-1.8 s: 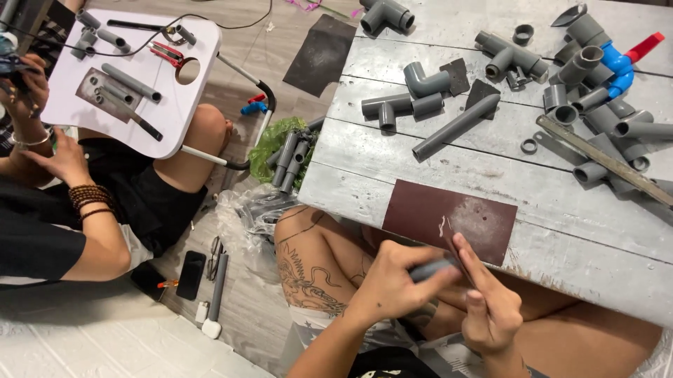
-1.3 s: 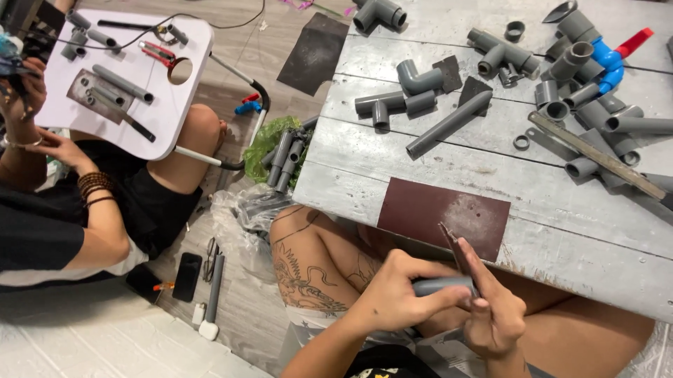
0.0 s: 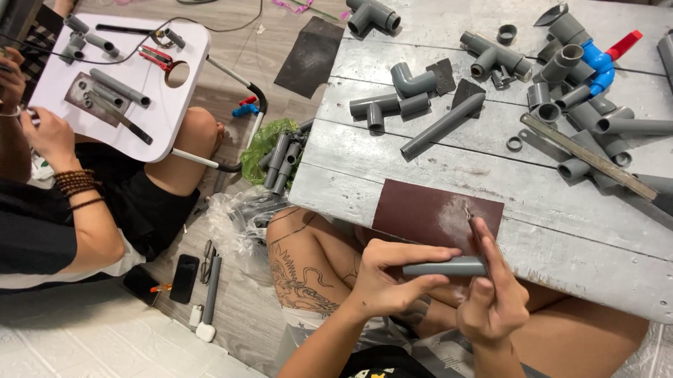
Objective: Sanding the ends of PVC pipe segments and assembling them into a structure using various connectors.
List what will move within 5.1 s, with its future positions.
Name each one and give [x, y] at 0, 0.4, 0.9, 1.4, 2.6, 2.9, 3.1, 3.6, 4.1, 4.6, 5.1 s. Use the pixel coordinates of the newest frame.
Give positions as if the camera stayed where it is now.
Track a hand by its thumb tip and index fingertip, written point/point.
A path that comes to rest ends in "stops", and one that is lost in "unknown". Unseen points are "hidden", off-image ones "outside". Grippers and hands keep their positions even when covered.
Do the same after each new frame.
short grey PVC pipe: [444, 269] [432, 266] [441, 276] [429, 259] [429, 259] [442, 256] [462, 227] [474, 152] [491, 79] [483, 99] [488, 96]
small folded brown sandpaper: [475, 237] [468, 239] [454, 233] [453, 239] [449, 238] [455, 229] [481, 213] [495, 137] [519, 53] [510, 75] [516, 75]
left hand: [443, 286]/[448, 256] [441, 280]/[445, 249] [450, 286]/[452, 262] [445, 268]/[442, 243] [447, 265]/[443, 252] [442, 269]/[440, 229] [452, 243]/[454, 217] [483, 161]/[480, 151] [521, 81]/[501, 110] [514, 96]/[493, 123] [519, 94]/[501, 124]
right hand: [481, 276]/[484, 237] [475, 281]/[478, 249] [459, 267]/[463, 243] [460, 273]/[459, 246] [459, 284]/[457, 248] [458, 262]/[464, 237] [498, 238]/[491, 216] [514, 166]/[498, 124] [536, 96]/[524, 53] [529, 111]/[511, 77] [533, 114]/[519, 77]

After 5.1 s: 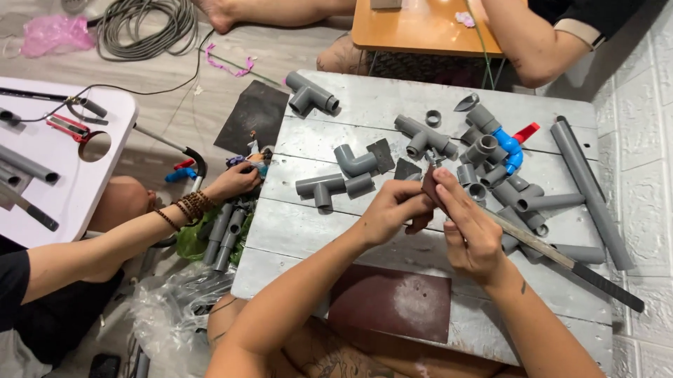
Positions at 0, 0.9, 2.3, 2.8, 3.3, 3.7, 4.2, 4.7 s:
short grey PVC pipe: [412, 200] [413, 205] [411, 196] [405, 180] [376, 288] [276, 358] [399, 150] [440, 185]
small folded brown sandpaper: [432, 186] [430, 189] [433, 177] [441, 172] [425, 171] [429, 173] [460, 172] [482, 171]
left hand: [436, 199]/[425, 224] [440, 203]/[425, 217] [424, 184]/[423, 208] [402, 182]/[412, 197] [375, 300]/[401, 285] [270, 367]/[316, 346] [386, 136]/[383, 124] [443, 200]/[437, 176]
right hand: [450, 221]/[435, 186] [452, 223]/[436, 189] [449, 210]/[436, 177] [461, 207]/[444, 172] [440, 202]/[428, 176] [444, 200]/[431, 178] [472, 199]/[463, 160] [477, 187]/[487, 152]

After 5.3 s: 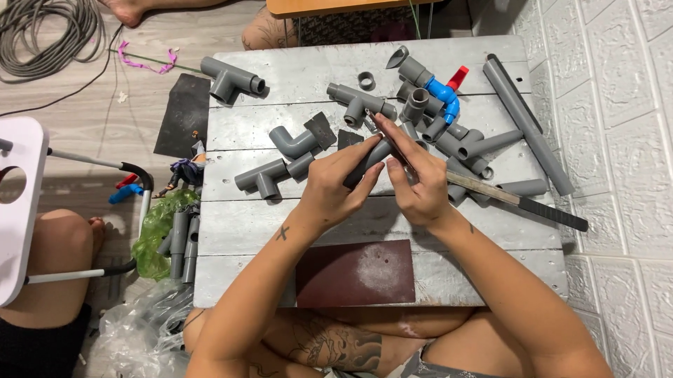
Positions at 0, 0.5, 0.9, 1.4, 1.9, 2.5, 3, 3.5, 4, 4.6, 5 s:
short grey PVC pipe: [368, 163] [358, 151] [357, 149] [366, 156] [371, 156] [354, 139] [354, 143] [364, 149] [360, 154] [368, 158] [355, 144]
small folded brown sandpaper: [387, 136] [383, 139] [381, 138] [384, 136] [385, 134] [383, 133] [379, 132] [378, 127] stops
left hand: [378, 162]/[379, 135] [372, 152]/[369, 125] [368, 152]/[368, 130] [377, 159]/[380, 137] [380, 161]/[384, 139] [355, 136]/[372, 128] [364, 140]/[375, 132] [373, 153]/[382, 141] [374, 154]/[378, 145] [383, 159]/[387, 151] [365, 143]/[375, 133]
right hand: [387, 154]/[383, 120] [384, 159]/[381, 122] [394, 161]/[377, 122] [398, 158]/[381, 122] stops

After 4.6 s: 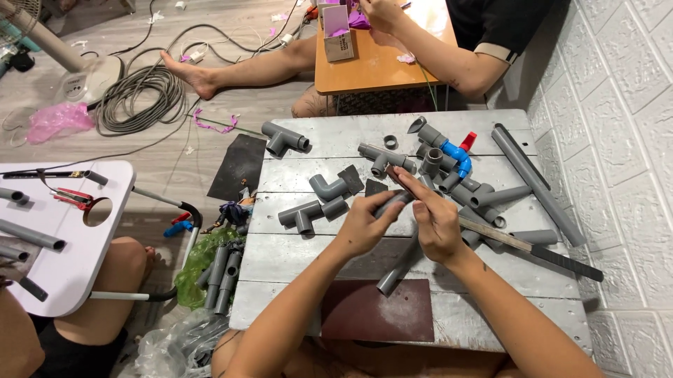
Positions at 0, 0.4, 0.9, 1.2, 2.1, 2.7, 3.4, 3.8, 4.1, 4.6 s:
short grey PVC pipe: [391, 205] [380, 193] [384, 196] [379, 192] [387, 198] [380, 196] [389, 200] [379, 194] stops
left hand: [404, 206]/[407, 200] [389, 191]/[397, 185] [395, 197]/[402, 192] [393, 195]/[400, 188] [400, 198]/[404, 209] [393, 194]/[399, 201] [400, 200]/[404, 207] [390, 190]/[400, 193] [388, 190]/[398, 189] [391, 193]/[400, 197]

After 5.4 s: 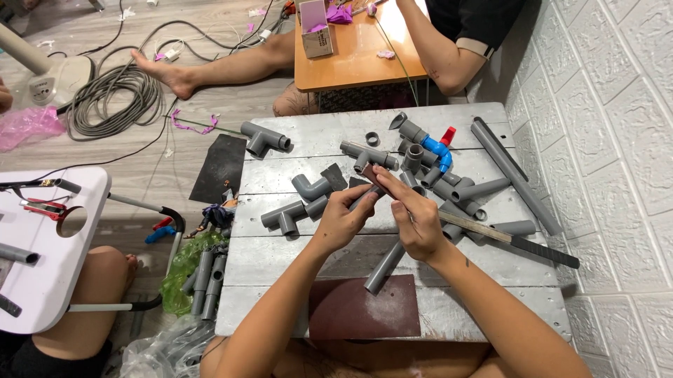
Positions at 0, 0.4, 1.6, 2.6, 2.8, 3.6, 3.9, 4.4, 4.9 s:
short grey PVC pipe: [364, 198] [366, 199] [363, 196] [368, 203] [358, 195] [369, 192] [358, 182] [365, 194] [376, 204]
left hand: [373, 194]/[385, 196] [380, 198]/[386, 198] [369, 190]/[380, 197] [379, 202]/[381, 218] [364, 188]/[374, 202] [366, 189]/[382, 196] [353, 182]/[372, 182] [367, 189]/[372, 204] [377, 203]/[377, 220]

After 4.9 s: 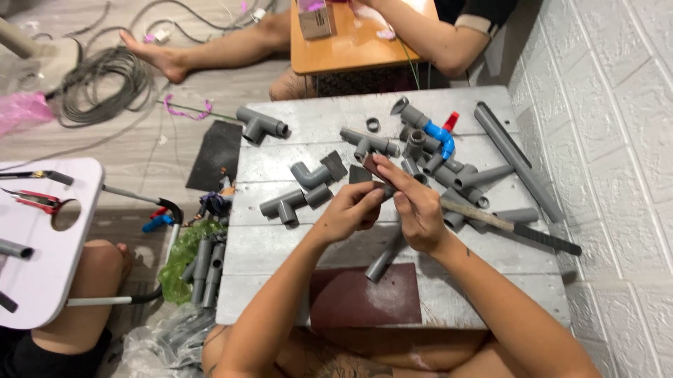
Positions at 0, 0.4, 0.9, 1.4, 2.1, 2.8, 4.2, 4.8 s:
short grey PVC pipe: [376, 192] [370, 193] [361, 187] [368, 188] [380, 194] [380, 192] [378, 254] [362, 197]
small folded brown sandpaper: [373, 166] [374, 165] [379, 167] [380, 166] [379, 165] [381, 164] stops
left hand: [378, 191]/[378, 209] [382, 189]/[380, 207] [371, 179]/[369, 204] [381, 188]/[380, 205] [394, 196]/[393, 213] [379, 189]/[381, 209] [368, 252]/[397, 263] [356, 181]/[378, 198]
right hand: [397, 191]/[375, 164] [397, 191]/[379, 164] [398, 191]/[380, 164] [400, 192]/[383, 164] [398, 184]/[381, 161] [401, 188]/[386, 164] [416, 173]/[392, 155] [409, 184]/[387, 162]

